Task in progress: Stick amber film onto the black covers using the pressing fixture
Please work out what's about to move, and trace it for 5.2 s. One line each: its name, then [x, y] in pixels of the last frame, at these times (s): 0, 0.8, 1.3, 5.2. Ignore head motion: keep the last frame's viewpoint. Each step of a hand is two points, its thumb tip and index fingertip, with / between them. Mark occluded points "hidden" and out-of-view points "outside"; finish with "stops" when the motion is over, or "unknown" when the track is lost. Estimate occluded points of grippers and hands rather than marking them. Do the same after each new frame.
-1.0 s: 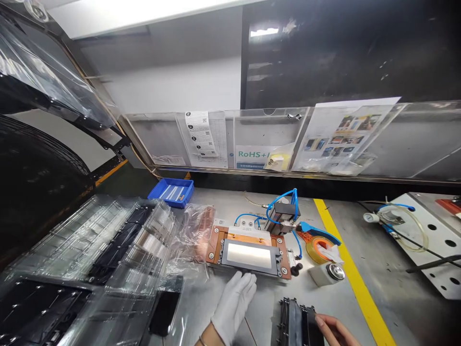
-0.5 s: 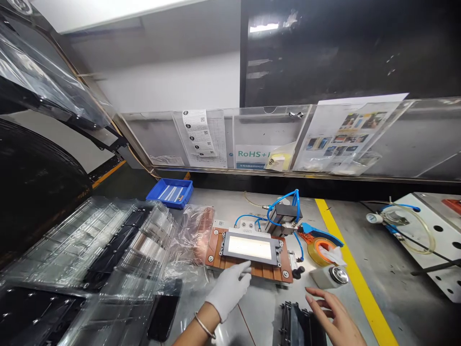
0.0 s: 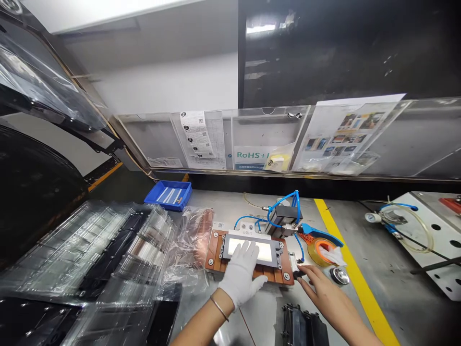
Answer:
black plastic cover: [251, 251] [253, 301] [259, 325] hidden
left hand: [264, 278]/[258, 247] [219, 288]/[216, 283] [216, 304]/[212, 284] unknown
right hand: [300, 279]/[297, 273] [297, 322]/[288, 310] outside/[281, 325] outside/[271, 345]

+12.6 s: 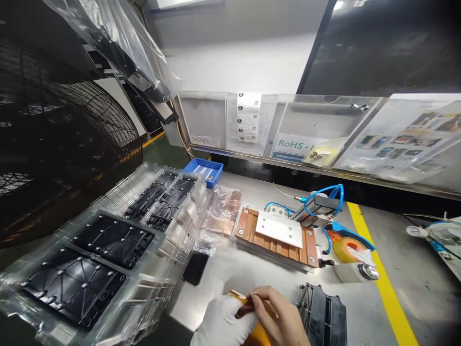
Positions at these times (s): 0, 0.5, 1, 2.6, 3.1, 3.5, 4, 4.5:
stack of amber film sheets: [254, 327] [253, 308] [219, 301] [227, 282] stops
single amber film strip: hidden [278, 284] [355, 279] [282, 229] [280, 229] stops
left hand: [256, 309]/[259, 319] [254, 301]/[244, 308] [226, 279]/[223, 274] [261, 220]/[256, 224] stops
right hand: [254, 299]/[249, 302] [289, 273]/[282, 274] [375, 276]/[367, 278] unknown

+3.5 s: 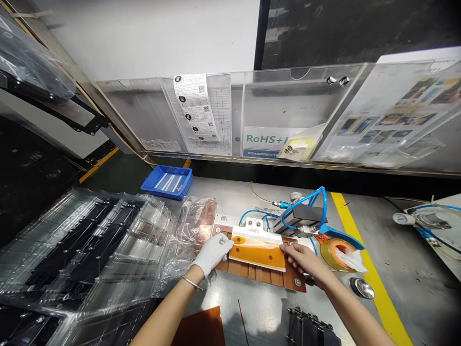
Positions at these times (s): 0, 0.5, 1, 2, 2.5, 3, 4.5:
black plastic cover: [296, 327] [296, 327] [296, 327] [250, 273] [255, 253] [256, 247] [258, 333]
right hand: [280, 244]/[289, 256] [320, 288]/[315, 285] [361, 339]/[349, 321] unknown

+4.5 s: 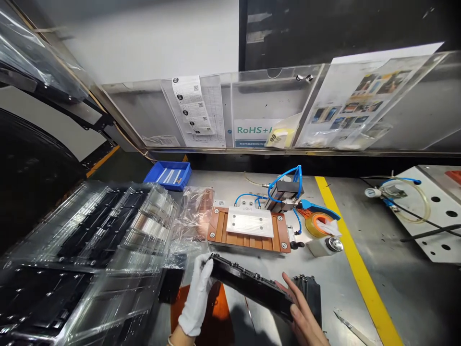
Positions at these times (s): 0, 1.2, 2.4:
black plastic cover: [252, 287] [257, 295] [246, 302]
left hand: [209, 262]/[211, 260] [262, 308]/[271, 297] [271, 322]/[281, 327]
right hand: [292, 301]/[279, 278] [283, 304]/[274, 290] [278, 307]/[267, 296]

